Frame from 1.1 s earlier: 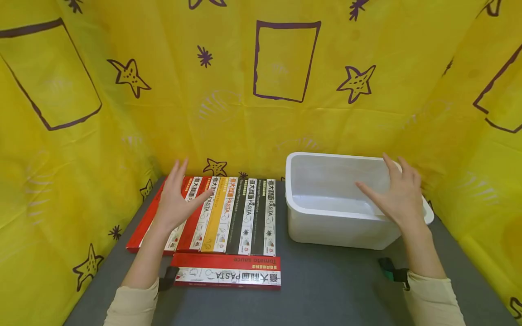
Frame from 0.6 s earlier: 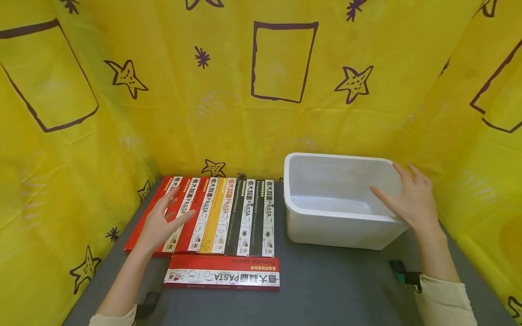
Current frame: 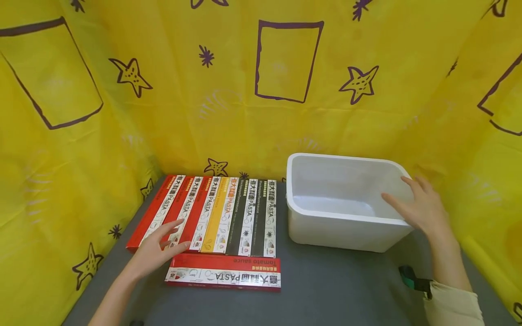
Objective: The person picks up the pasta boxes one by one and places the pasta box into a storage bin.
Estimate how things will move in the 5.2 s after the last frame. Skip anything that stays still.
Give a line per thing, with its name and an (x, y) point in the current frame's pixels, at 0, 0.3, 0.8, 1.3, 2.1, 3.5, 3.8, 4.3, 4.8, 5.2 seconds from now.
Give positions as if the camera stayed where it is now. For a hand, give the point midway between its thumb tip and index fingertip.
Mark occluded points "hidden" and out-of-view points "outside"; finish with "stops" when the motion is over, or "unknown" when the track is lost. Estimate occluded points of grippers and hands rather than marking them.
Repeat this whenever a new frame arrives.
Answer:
red pasta box: (224, 272) (224, 272) (224, 272) (224, 271) (224, 273) (233, 261) (235, 243) (251, 204) (278, 185) (300, 176)
left hand: (182, 231) (181, 247) (183, 268) (186, 273) (188, 277) (189, 260) (189, 242) (202, 206) (231, 183) (258, 172)

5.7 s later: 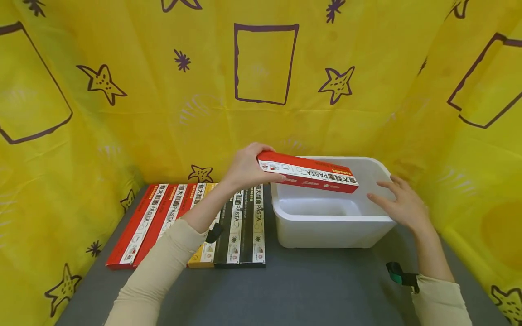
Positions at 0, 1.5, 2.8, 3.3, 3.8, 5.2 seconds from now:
red pasta box: (308, 172) (318, 210) stops
left hand: (276, 165) (315, 172) (220, 189) (180, 212) (151, 232) (111, 257)

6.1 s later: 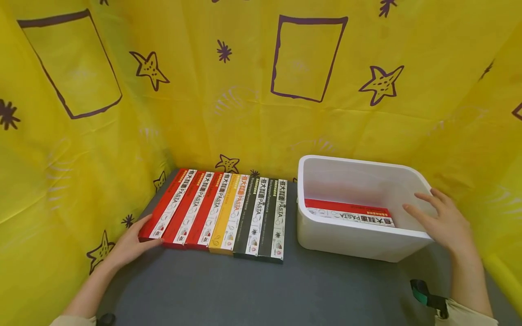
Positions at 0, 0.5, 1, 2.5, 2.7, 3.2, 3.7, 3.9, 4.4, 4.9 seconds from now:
red pasta box: (168, 204) (168, 204) (166, 204) (164, 202) (162, 203) (158, 205) (159, 198) (167, 192) (198, 177) (240, 166)
left hand: (152, 230) (151, 229) (147, 229) (143, 221) (142, 221) (136, 222) (135, 216) (141, 211) (168, 197) (203, 181)

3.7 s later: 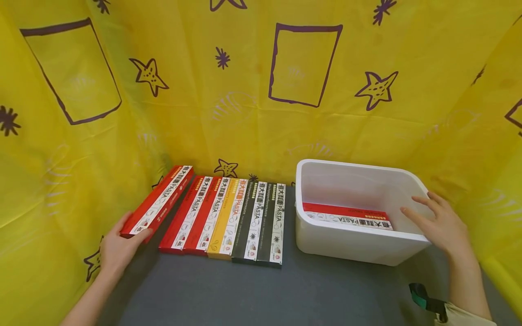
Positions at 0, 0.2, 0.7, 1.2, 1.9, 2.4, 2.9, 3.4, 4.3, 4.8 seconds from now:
red pasta box: (157, 202) (165, 196) (196, 181) (236, 170) (297, 178) (317, 187) (331, 194) (335, 205) (350, 211) hidden
left hand: (133, 220) (140, 216) (167, 202) (202, 185) (259, 179) (287, 175) (310, 174) (326, 186) (355, 201) (349, 196)

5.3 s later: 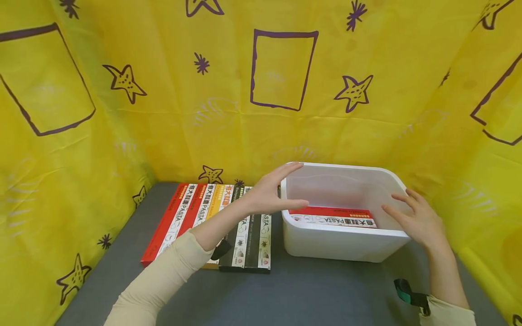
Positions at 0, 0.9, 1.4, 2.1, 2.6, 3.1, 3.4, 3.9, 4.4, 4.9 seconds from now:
left hand: (303, 183) (219, 211) (179, 229) (161, 236) (155, 246) (164, 250) (163, 249) (155, 248) (149, 239) (146, 231)

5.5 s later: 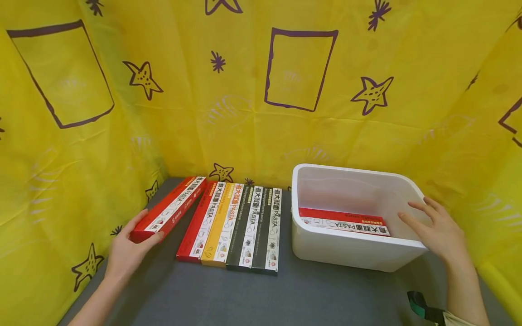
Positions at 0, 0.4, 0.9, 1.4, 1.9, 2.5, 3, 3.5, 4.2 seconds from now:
red pasta box: (169, 209) (180, 202) (207, 189) (244, 183) (289, 185) (318, 205) (325, 212) (336, 217) (349, 231)
left hand: (148, 220) (152, 214) (172, 203) (199, 192) (244, 187) (282, 192) (308, 195) (325, 202) (317, 193)

